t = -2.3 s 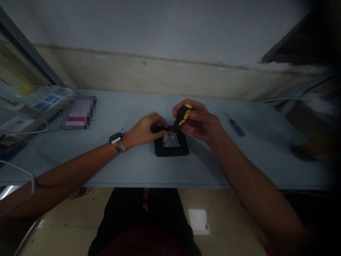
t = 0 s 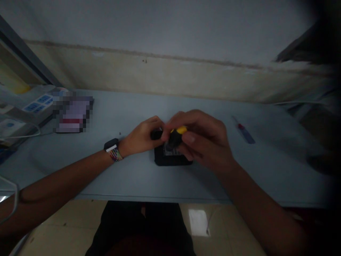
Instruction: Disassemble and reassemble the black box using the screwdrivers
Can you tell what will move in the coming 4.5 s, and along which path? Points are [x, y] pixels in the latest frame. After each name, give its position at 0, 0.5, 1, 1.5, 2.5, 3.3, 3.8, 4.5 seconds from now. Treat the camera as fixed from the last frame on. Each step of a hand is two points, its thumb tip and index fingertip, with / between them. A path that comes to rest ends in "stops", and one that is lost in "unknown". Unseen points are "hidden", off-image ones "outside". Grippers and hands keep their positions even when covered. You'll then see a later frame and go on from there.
black and yellow screwdriver: [175, 139] [178, 133] [185, 129] [178, 133] [180, 143] [176, 142] stops
right hand: [179, 136]/[168, 124] [174, 132]/[177, 122] [184, 124]/[187, 114] [174, 131]/[178, 121] [188, 132]/[169, 135] [174, 148]/[180, 133] [174, 147]/[178, 133] [177, 141]/[178, 126]

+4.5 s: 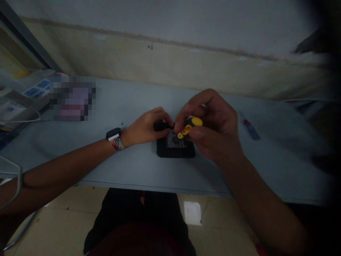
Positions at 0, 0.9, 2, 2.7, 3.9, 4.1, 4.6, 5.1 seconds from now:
right hand: [185, 130]/[188, 112] [189, 128]/[185, 121] [192, 123]/[183, 117] [185, 132]/[189, 120] [192, 122]/[188, 121] [186, 129]/[191, 121] [188, 127]/[183, 122] [192, 114]/[174, 110]

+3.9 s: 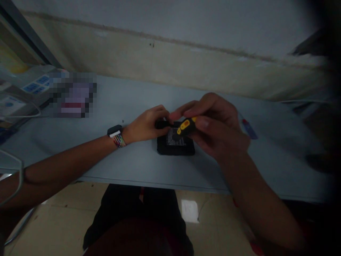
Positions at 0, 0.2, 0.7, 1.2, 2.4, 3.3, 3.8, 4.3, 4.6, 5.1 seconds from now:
right hand: [193, 119]/[190, 117] [188, 125]/[193, 117] [190, 124]/[186, 118] [194, 110]/[177, 106] [191, 126]/[193, 118] [192, 121]/[184, 113] [187, 125]/[190, 118] [193, 116]/[184, 117] [187, 125]/[192, 117] [188, 120]/[182, 116]

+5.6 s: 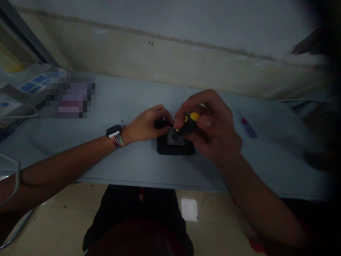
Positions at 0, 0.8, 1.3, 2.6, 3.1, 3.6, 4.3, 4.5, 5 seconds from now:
left hand: [169, 128]/[172, 123] [169, 128]/[171, 123] [169, 128]/[171, 125] [156, 152]/[172, 136] [160, 153]/[172, 144] [161, 155]/[168, 145] [160, 155]/[176, 146] [162, 156]/[176, 148] [163, 156]/[176, 150]
right hand: [192, 121]/[187, 111] [190, 126]/[190, 114] [185, 133]/[190, 118] [176, 131]/[184, 107] [177, 133]/[183, 107] [174, 138]/[189, 117] [175, 137]/[186, 114] [174, 134]/[181, 115] [176, 135]/[177, 122]

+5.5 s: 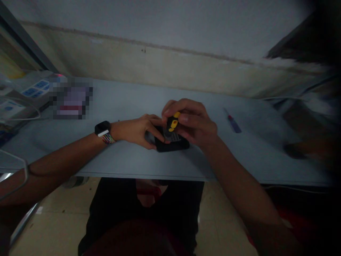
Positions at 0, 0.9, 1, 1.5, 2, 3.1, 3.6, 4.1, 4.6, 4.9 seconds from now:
black and yellow screwdriver: [172, 124] [177, 124] [179, 122] [194, 114] [196, 99] [179, 94] [129, 103] [140, 97] [169, 88] [178, 89]
tiny black screw: hidden hidden hidden hidden hidden [148, 106] [110, 124] [117, 117] [144, 95] [155, 91]
left hand: [157, 151]/[169, 146] [160, 155]/[171, 140] [160, 155]/[170, 140] [158, 153]/[169, 141] [156, 148]/[170, 142] [172, 155]/[181, 138] [173, 155]/[182, 137] [172, 154]/[182, 139] [169, 156]/[186, 143] [239, 252]/[235, 174]
right hand: [177, 119]/[167, 117] [175, 122]/[179, 114] [173, 126]/[181, 113] [207, 101]/[202, 98] [211, 77]/[211, 84] [187, 82]/[191, 86] [130, 91]/[134, 90] [144, 84]/[147, 85] [176, 80]/[179, 80] [185, 81]/[189, 84]

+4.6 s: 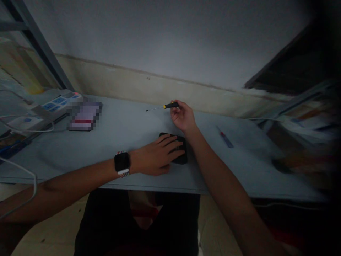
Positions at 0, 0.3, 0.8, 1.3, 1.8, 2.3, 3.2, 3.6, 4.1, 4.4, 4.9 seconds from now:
black and yellow screwdriver: [169, 106] [177, 107] [177, 108] [176, 108] [175, 108] [177, 108] [173, 109] stops
tiny black screw: [147, 111] [157, 108] [157, 107] [155, 108] [156, 108] [157, 107] [154, 113] [152, 113] stops
left hand: [171, 167]/[186, 155] outside/[231, 183] [245, 228]/[226, 175] [183, 141]/[183, 137] [159, 111]/[158, 111] [156, 113]/[154, 112] [155, 113]/[153, 113] stops
right hand: [175, 100]/[178, 100] [182, 101]/[186, 104] [182, 103]/[186, 106] [181, 104]/[185, 105] [181, 104]/[184, 104] [184, 105]/[186, 105] [180, 104]/[184, 105] [178, 103]/[181, 104] stops

